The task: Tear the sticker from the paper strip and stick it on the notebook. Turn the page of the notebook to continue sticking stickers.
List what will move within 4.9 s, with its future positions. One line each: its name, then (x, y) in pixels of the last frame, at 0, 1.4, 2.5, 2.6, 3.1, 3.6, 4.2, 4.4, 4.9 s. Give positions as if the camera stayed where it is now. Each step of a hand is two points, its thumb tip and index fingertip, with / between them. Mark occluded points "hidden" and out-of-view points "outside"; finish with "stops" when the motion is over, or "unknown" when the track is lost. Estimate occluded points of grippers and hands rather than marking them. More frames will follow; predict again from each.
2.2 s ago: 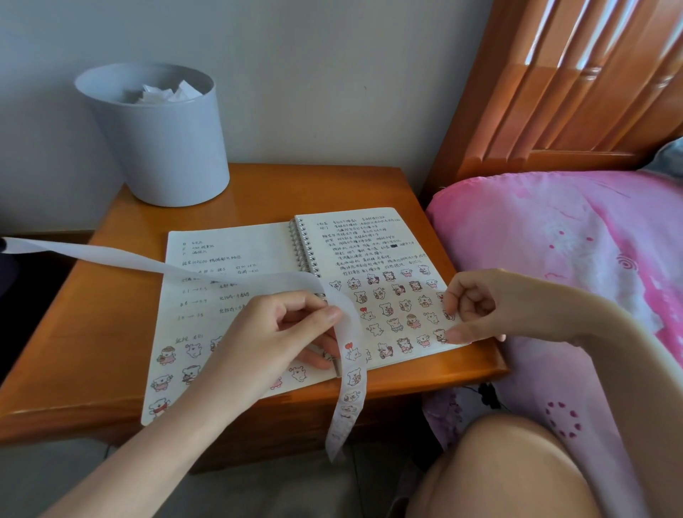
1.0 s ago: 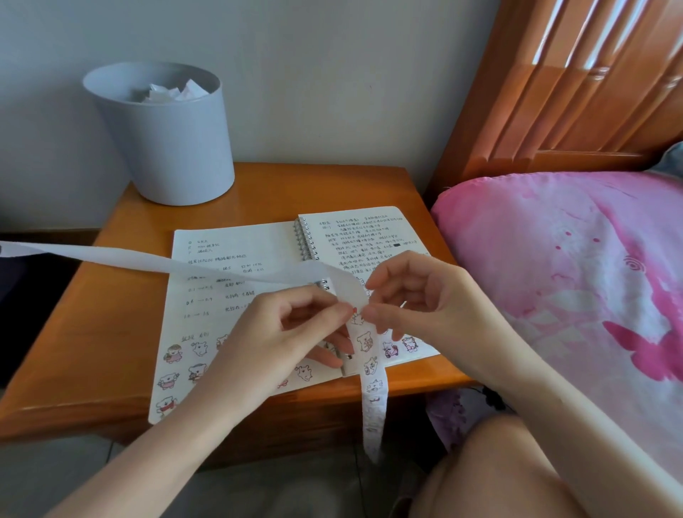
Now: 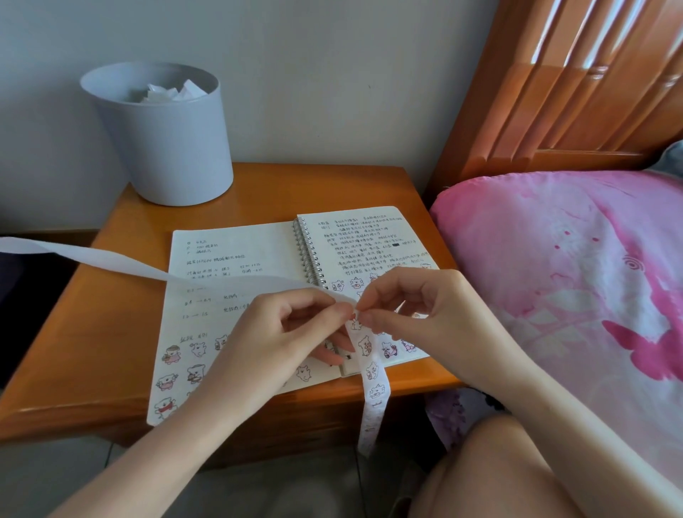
white paper sticker strip: (354, 326) (353, 312) (352, 312) (352, 312) (352, 312) (352, 312) (353, 312) (350, 311) (294, 291)
bear sticker with red heart: (355, 317) (472, 329) (469, 331) (463, 331) stops
left hand: (353, 308)/(365, 313) (345, 308)/(359, 320) (346, 309)/(359, 317) (345, 310)/(358, 317) (346, 309)/(360, 319) (346, 310)/(359, 318) (346, 311)/(360, 319) (344, 306)/(357, 313) (282, 275)/(299, 285)
right hand: (358, 316)/(354, 310) (461, 320)/(460, 327) (459, 331)/(466, 314) (463, 328)/(470, 315) (456, 321)/(464, 312) (448, 326)/(459, 310) (447, 310)/(457, 304) (435, 280)/(438, 280) (393, 276)/(405, 251)

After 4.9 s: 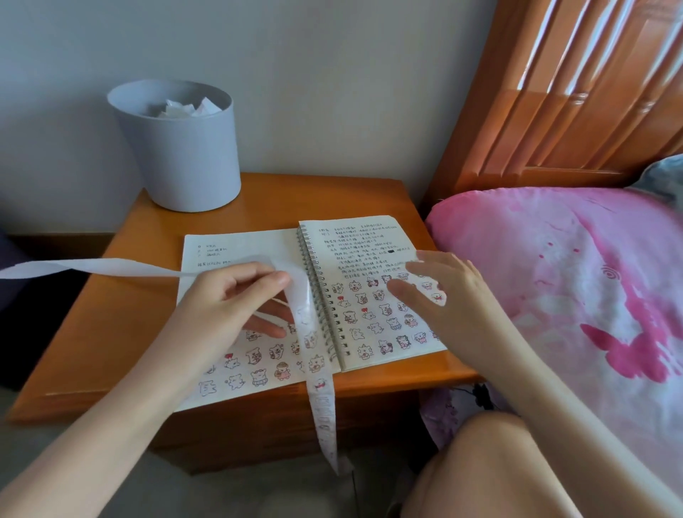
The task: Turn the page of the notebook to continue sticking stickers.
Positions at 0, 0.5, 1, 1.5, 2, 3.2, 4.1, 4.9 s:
white paper sticker strip: (299, 290) (271, 294) (230, 285) (184, 283) (104, 294) (231, 283) (243, 274) (259, 277)
spiral notebook: (329, 296) (327, 302) (329, 291) (315, 287) (308, 295) (320, 299) stops
small cartoon bear sticker: hidden hidden hidden hidden hidden (232, 297) (242, 263) (258, 267)
small cartoon bear sticker: hidden hidden hidden hidden hidden (236, 325) (247, 286) (262, 289)
small cartoon bear sticker: hidden hidden hidden hidden hidden (239, 350) (252, 311) (265, 312)
bear sticker with red bow: hidden hidden hidden hidden (161, 399) (243, 374) (257, 338) (268, 335)
left hand: (288, 276)/(304, 285) (259, 276)/(276, 282) (214, 265)/(232, 265) (162, 266)/(186, 262) (73, 283)/(98, 280) (225, 271)/(231, 262) (238, 246)/(249, 254) (251, 242)/(267, 249)
right hand: (389, 279)/(401, 257) (383, 333)/(453, 288) (370, 320)/(397, 260) (341, 283)/(348, 260) (237, 337)/(236, 341) (234, 333)/(234, 329) (252, 257)/(245, 247) (257, 260)/(262, 257)

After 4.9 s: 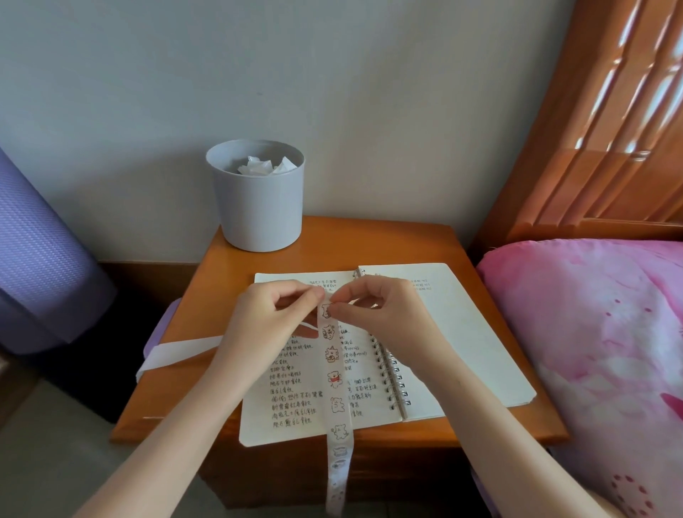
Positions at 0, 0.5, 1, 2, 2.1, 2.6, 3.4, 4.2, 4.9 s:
white paper sticker strip: (328, 320) (334, 310) (335, 318) (335, 323) (335, 323) (336, 324) (334, 321) (342, 320) (344, 327)
small cartoon bear sticker: (327, 311) (348, 287) (391, 295) (385, 302) stops
small cartoon bear sticker: (330, 332) (338, 327) (339, 335) (338, 339) (338, 340) (339, 339) (337, 339) (341, 312) (342, 317)
small cartoon bear sticker: (332, 355) (342, 348) (342, 358) (342, 361) (342, 362) (343, 361) (340, 361) (345, 334) (346, 338)
bear sticker with red bow: (334, 378) (344, 373) (345, 383) (345, 386) (346, 386) (346, 386) (345, 385) (347, 359) (351, 360)
left hand: (323, 288)/(336, 295) (326, 287)/(336, 302) (328, 299)/(341, 308) (328, 300)/(341, 311) (327, 301)/(341, 311) (327, 301)/(341, 310) (327, 300)/(340, 310) (342, 293)/(353, 305) (341, 302)/(351, 305)
right hand: (327, 305)/(331, 302) (349, 283)/(353, 285) (393, 290)/(391, 293) (383, 296)/(383, 298) (383, 297)/(382, 298) (385, 296)/(384, 298) (393, 277)/(394, 278) (349, 310)/(349, 303) (345, 313)/(345, 308)

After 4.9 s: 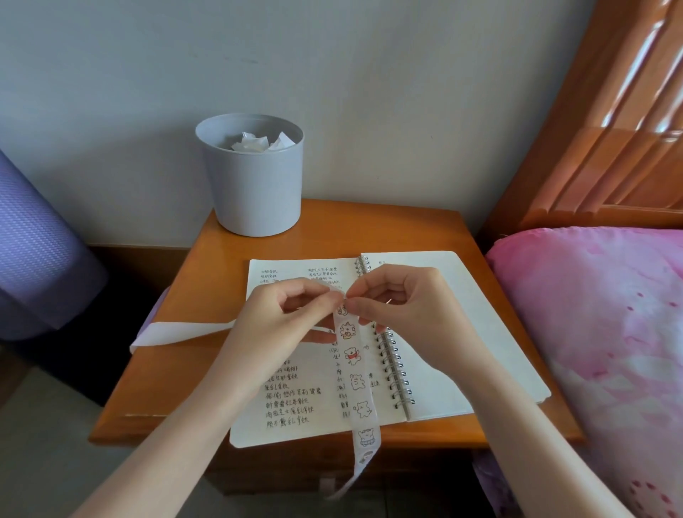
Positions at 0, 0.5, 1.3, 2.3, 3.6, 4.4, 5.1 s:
small cartoon bear sticker: (343, 309) (344, 314) (404, 291) stops
small cartoon bear sticker: (347, 331) (348, 335) (347, 341) (348, 341) (348, 335) (348, 314) (348, 319)
bear sticker with red bow: (352, 356) (353, 360) (352, 366) (352, 366) (352, 361) (352, 338) (353, 343)
left hand: (342, 293)/(352, 295) (337, 293)/(348, 303) (335, 298)/(350, 308) (335, 299)/(350, 309) (336, 294)/(351, 302) (349, 299)/(359, 306) (341, 298)/(357, 305)
right hand: (346, 304)/(347, 298) (343, 303)/(348, 307) (405, 285)/(405, 284) (404, 285)/(403, 286) (403, 266)/(401, 271) (357, 314)/(353, 307) (353, 310)/(353, 312)

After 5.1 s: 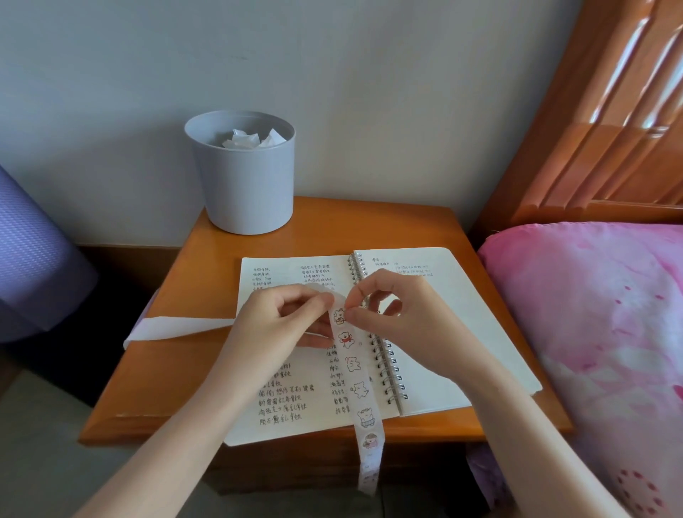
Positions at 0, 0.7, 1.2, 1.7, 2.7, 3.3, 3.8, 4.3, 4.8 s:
white paper sticker strip: (343, 326) (338, 317) (339, 318) (339, 319) (338, 320) (339, 319) (329, 294) (338, 311) (344, 315)
small cartoon bear sticker: (340, 316) (414, 276) (411, 287) stops
bear sticker with red bow: (346, 340) (342, 340) (343, 343) (343, 343) (343, 343) (343, 342) (332, 313) (338, 303) (343, 304)
left hand: (333, 295)/(349, 302) (329, 297)/(343, 305) (328, 300)/(343, 307) (328, 299)/(341, 306) (328, 300)/(343, 308) (330, 299)/(343, 308) (315, 269)/(329, 279) (320, 265)/(343, 289) (342, 294)/(353, 296)
right hand: (345, 307)/(345, 309) (417, 271)/(417, 273) (410, 280)/(412, 281) (409, 282)/(412, 283) (407, 280)/(414, 277) (420, 271)/(420, 266) (351, 300)/(350, 302) (344, 306)/(347, 297) (347, 303)/(346, 294)

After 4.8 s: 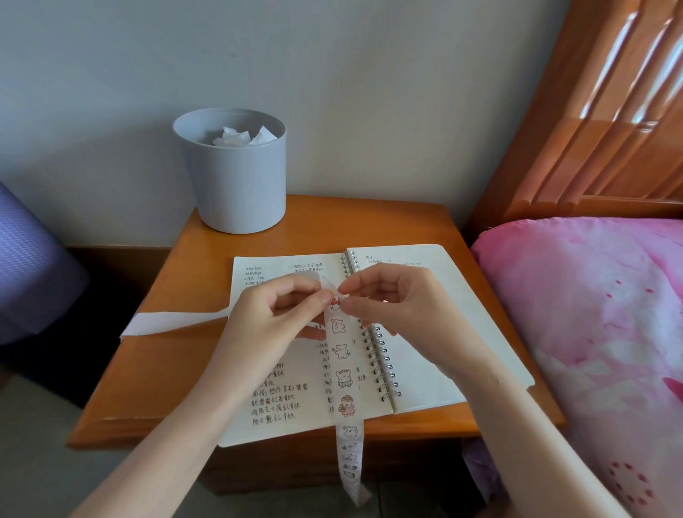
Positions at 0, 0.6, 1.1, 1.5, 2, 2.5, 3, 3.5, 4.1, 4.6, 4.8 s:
white paper sticker strip: (336, 313) (336, 321) (334, 313) (335, 314) (336, 316) (336, 317) (336, 316) (337, 316) (325, 297) (335, 310) (336, 310)
bear sticker with red bow: (335, 302) (334, 312) (417, 269) (421, 279) (421, 280) (420, 281) (420, 282) (420, 281) hidden hidden hidden
left hand: (334, 292)/(346, 294) (329, 291)/(344, 296) (325, 294)/(337, 297) (326, 300)/(337, 305) (326, 300)/(337, 304) (327, 300)/(338, 303) (327, 301)/(339, 305) (328, 299)/(339, 302) (311, 273)/(322, 275) (329, 292)/(338, 297) (330, 293)/(339, 299)
right hand: (340, 301)/(338, 292) (336, 303)/(340, 305) (417, 265)/(418, 266) (424, 271)/(422, 274) (421, 276)/(421, 277) (419, 277)/(422, 278) (419, 279)/(423, 277) (427, 272)/(431, 264) (334, 318)/(339, 308) (336, 306)/(336, 297) (341, 300)/(338, 295)

